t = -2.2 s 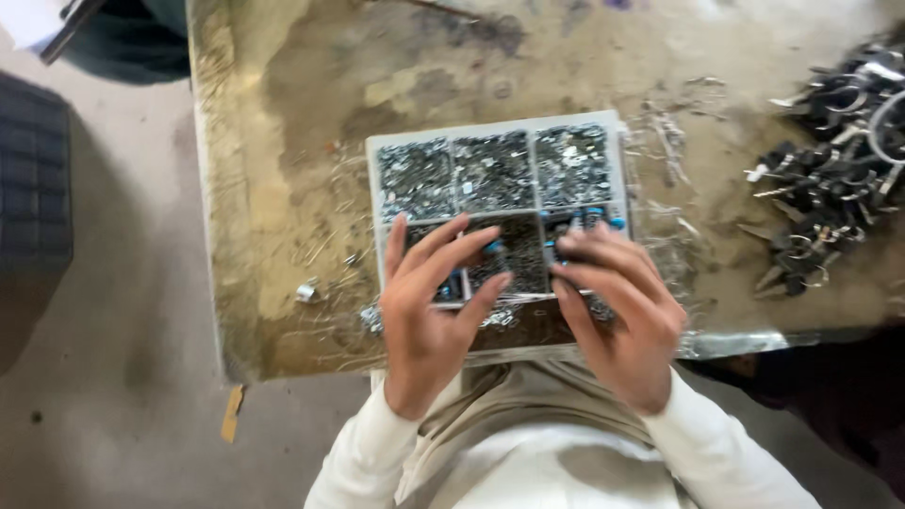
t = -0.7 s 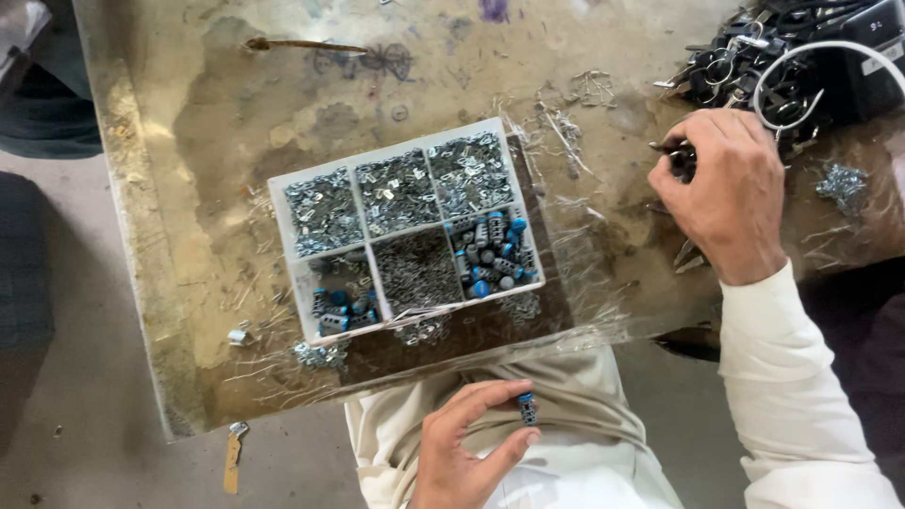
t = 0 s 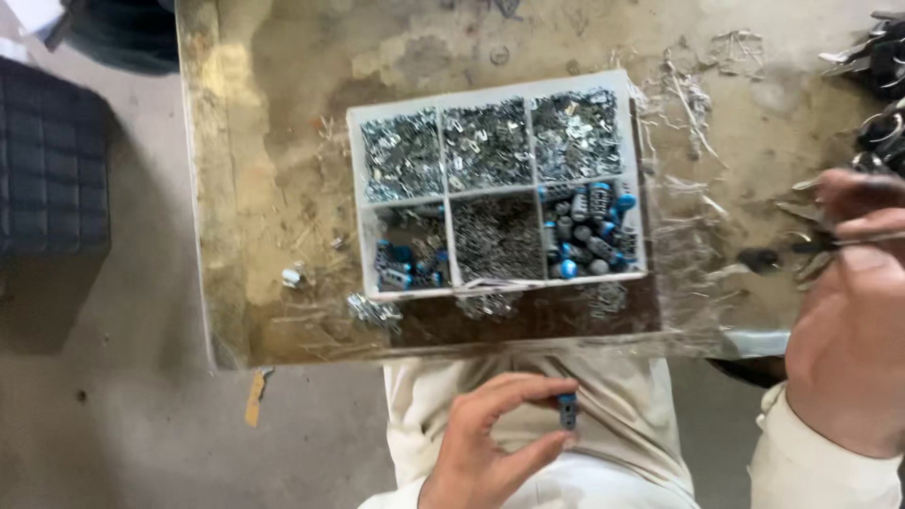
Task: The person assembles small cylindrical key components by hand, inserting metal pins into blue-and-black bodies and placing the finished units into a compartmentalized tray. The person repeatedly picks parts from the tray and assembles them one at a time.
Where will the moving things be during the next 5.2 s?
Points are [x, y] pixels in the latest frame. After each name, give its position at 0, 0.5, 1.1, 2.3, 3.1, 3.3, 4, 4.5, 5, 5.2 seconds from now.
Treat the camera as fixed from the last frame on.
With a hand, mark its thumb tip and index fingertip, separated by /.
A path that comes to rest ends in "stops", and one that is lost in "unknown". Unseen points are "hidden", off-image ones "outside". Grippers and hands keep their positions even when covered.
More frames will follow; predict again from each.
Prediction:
blue-capped grey lock cylinder: [567, 411] [539, 426] [544, 424] [538, 405] [534, 395] [531, 394] [535, 393] stops
black-headed keys on a ring: [806, 249] [626, 238] [620, 232] [586, 259] stops
left hand: [569, 443]/[566, 386] [541, 457]/[539, 405] [546, 454]/[542, 405] [542, 431]/[534, 383] [538, 422]/[528, 377] [534, 420]/[524, 375] [538, 420]/[530, 374] stops
right hand: [841, 247]/[839, 236] [616, 249]/[617, 210] [608, 235]/[599, 215] [580, 336]/[581, 310] [584, 340]/[584, 317] [586, 346]/[594, 322] [591, 341]/[598, 311] [594, 349]/[602, 339] [563, 395]/[570, 374] [567, 398]/[573, 379]

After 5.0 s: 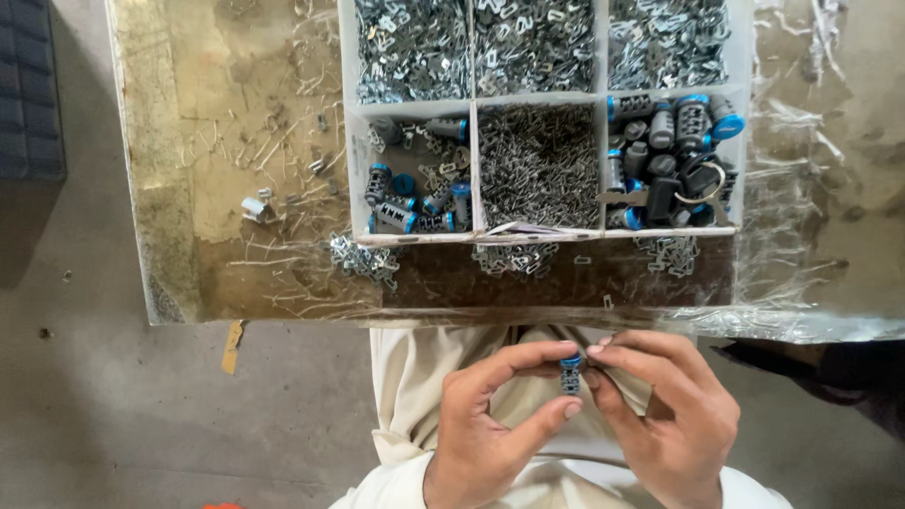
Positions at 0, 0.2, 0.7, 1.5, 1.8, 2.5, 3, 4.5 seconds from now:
blue-capped grey lock cylinder: [570, 373] [567, 372] [566, 373] [552, 360] [555, 365] [547, 370] [544, 369] [411, 334]
left hand: [573, 408]/[567, 348] [568, 404]/[564, 343] [568, 405]/[570, 344] [560, 392]/[548, 332] [561, 397]/[553, 336] [550, 402]/[543, 341] [545, 404]/[539, 344] [426, 361]/[403, 310]
right hand: [593, 370]/[606, 346] [599, 375]/[610, 352] [584, 374]/[591, 355] [592, 365]/[595, 344] [596, 367]/[600, 348] [570, 367]/[574, 357] [564, 368]/[567, 357] [424, 317]/[402, 282]

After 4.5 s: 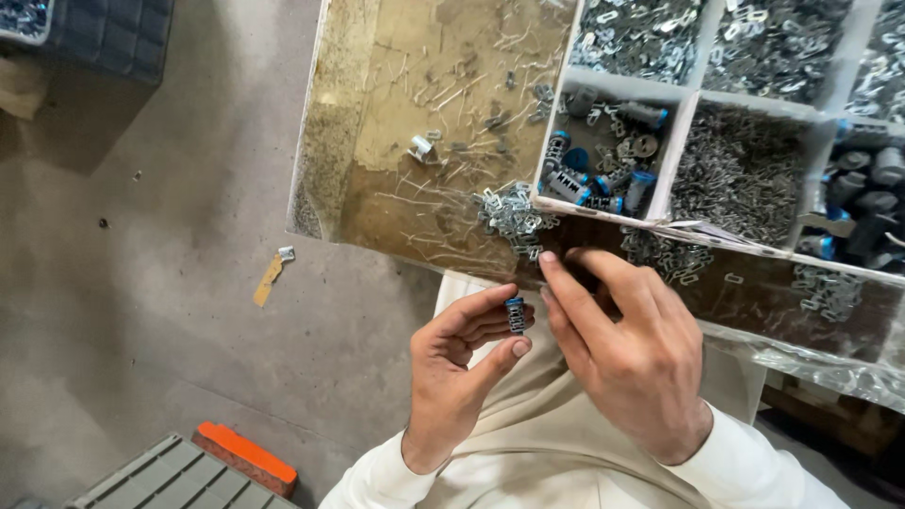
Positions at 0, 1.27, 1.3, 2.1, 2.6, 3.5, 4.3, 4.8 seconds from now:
blue-capped grey lock cylinder: [516, 315] [505, 310] [504, 308] [596, 359] [636, 370] [631, 365] [640, 372] [611, 364]
left hand: [527, 346]/[511, 289] [515, 337]/[500, 284] [515, 337]/[499, 286] [600, 392]/[592, 327] [629, 402]/[639, 338] [634, 397]/[631, 337] [635, 404]/[643, 343] [610, 398]/[610, 337]
right hand: [552, 301]/[550, 261] [550, 307]/[555, 275] [550, 307]/[555, 274] [623, 363]/[637, 342] [649, 387]/[663, 371] [712, 338]/[725, 316] [657, 389]/[669, 372] [644, 379]/[644, 355]

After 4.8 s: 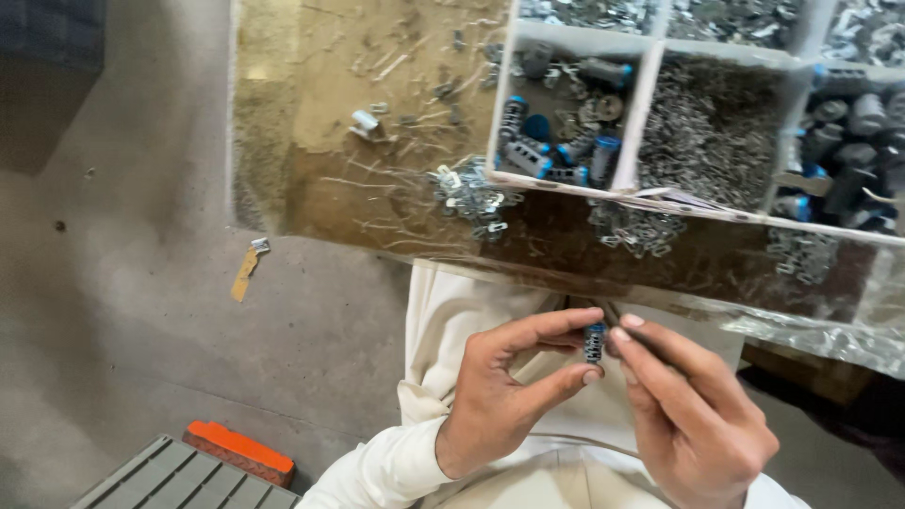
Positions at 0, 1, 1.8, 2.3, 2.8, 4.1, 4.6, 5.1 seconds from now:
blue-capped grey lock cylinder: [594, 342] [511, 306] [549, 313] [574, 324] [580, 330] [546, 318] [582, 337] [596, 345]
left hand: [593, 377]/[593, 314] [519, 338]/[508, 279] [557, 348]/[546, 281] [577, 358]/[570, 294] [582, 363]/[572, 298] [555, 352]/[540, 289] [580, 368]/[576, 304] [578, 378]/[584, 318]
right hand: [627, 356]/[627, 332] [553, 271]/[543, 227] [571, 319]/[586, 302] [594, 327]/[612, 319] [619, 348]/[634, 330] [578, 323]/[590, 298] [599, 356]/[608, 335] [609, 357]/[621, 324]

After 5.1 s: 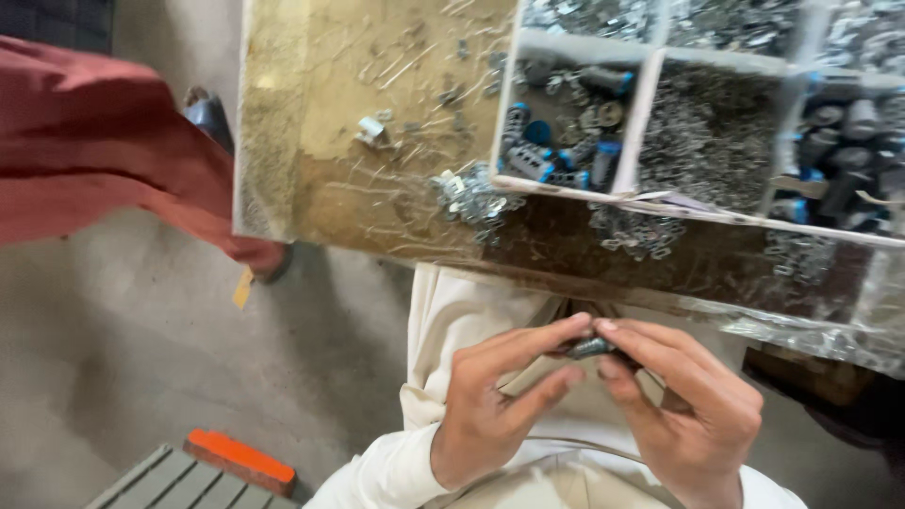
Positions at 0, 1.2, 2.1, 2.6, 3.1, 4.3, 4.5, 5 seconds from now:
black-headed keys on a ring: [846, 192] [684, 368] hidden hidden hidden hidden hidden hidden
blue-capped grey lock cylinder: hidden hidden hidden hidden [749, 202] [751, 100] [754, 94] [759, 107]
left hand: [571, 379]/[575, 320] [584, 383]/[587, 353] [581, 91]/[578, 38] [590, 82]/[596, 60] [759, 225]/[789, 106] [753, 129]/[773, 45] [749, 128]/[771, 38] [740, 139]/[786, 45]
right hand: [601, 358]/[612, 325] [671, 369]/[675, 335] outside [690, 231]/[685, 181] [737, 228]/[734, 181] [764, 128]/[783, 86] [773, 129]/[792, 90] [760, 135]/[780, 91]

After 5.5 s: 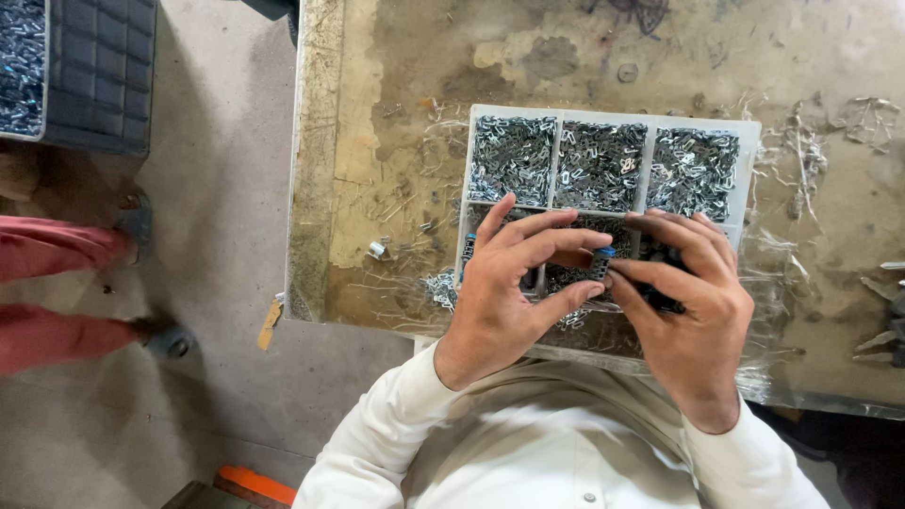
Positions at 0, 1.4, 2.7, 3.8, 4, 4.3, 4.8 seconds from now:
left hand: [597, 292]/[601, 241] [598, 295]/[600, 240] [599, 302]/[605, 249] [599, 295]/[618, 252] stops
right hand: [612, 275]/[618, 256] [624, 276]/[625, 265] [611, 277]/[622, 267] [616, 284]/[625, 267] [615, 282]/[624, 268] [620, 276]/[628, 269] [615, 273]/[629, 273]

